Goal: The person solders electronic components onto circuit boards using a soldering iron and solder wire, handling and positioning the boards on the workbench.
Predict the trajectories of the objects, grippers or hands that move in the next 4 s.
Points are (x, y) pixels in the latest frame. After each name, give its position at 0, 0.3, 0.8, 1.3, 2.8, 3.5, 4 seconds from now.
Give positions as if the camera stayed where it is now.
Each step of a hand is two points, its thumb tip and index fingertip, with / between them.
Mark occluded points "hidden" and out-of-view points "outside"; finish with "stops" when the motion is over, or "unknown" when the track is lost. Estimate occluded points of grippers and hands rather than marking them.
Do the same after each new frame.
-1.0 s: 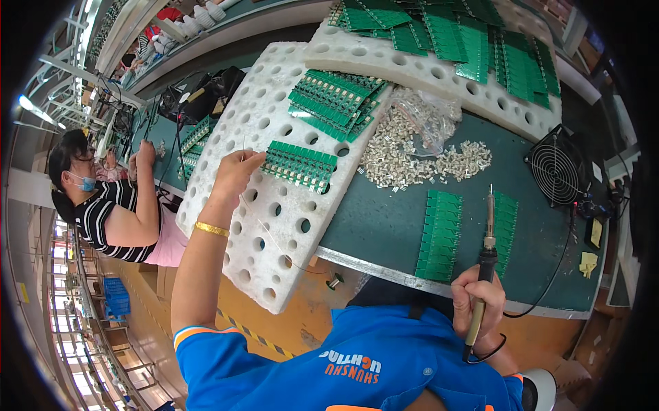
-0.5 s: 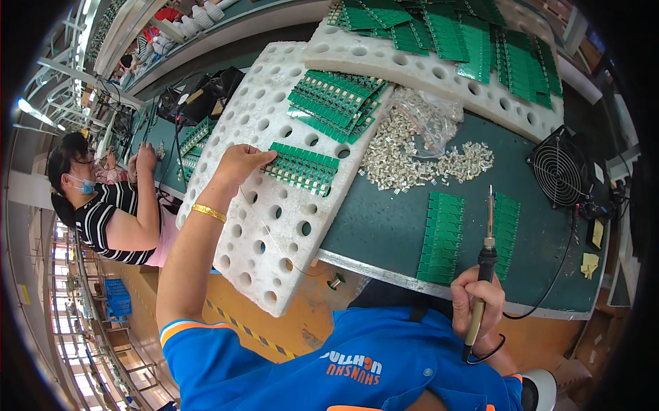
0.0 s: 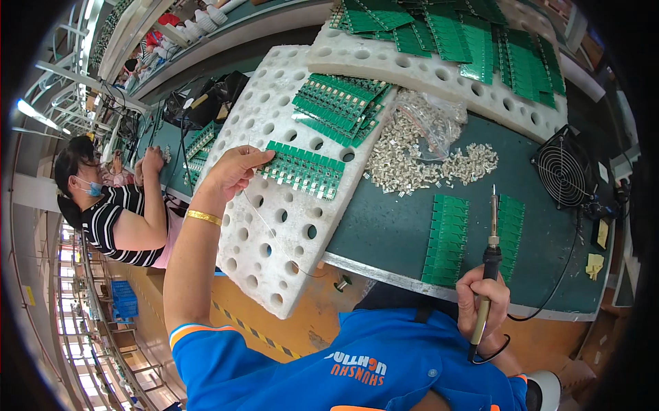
green circuit board panel with connectors: (302, 171) (300, 168) (299, 165) (313, 168) (396, 248) (401, 243) (402, 242)
thin solder wire: (256, 212) (254, 209) (247, 210) (254, 214) (391, 322) (401, 310) (397, 311)
left hand: (271, 151)/(261, 159) (265, 147)/(263, 154) (258, 149)/(258, 152) (264, 161)/(262, 156) (381, 292)/(392, 285) (394, 288)/(397, 285) (394, 294)/(396, 286)
right hand: (456, 284)/(477, 282) (455, 284)/(475, 282) (455, 282)/(475, 279) (457, 285)/(477, 283) (458, 300)/(479, 296) unknown

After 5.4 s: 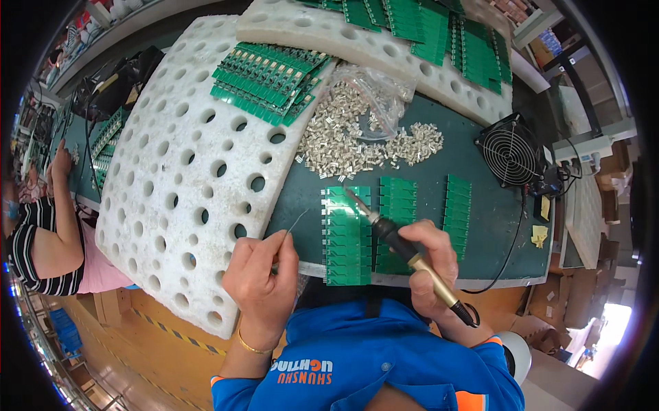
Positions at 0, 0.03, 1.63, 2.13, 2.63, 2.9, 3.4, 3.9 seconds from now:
soldering iron: (396, 239) (394, 238) (376, 232) (371, 236) (367, 241) (364, 243) stops
thin solder wire: (295, 224) (296, 222) hidden (309, 211) stops
right hand: (403, 283)/(405, 235) (401, 281)/(401, 235) (367, 255)/(377, 231) (357, 266)/(374, 238) (353, 272)/(371, 243) (351, 275)/(368, 245) (349, 281)/(366, 249) (349, 282)/(365, 249)

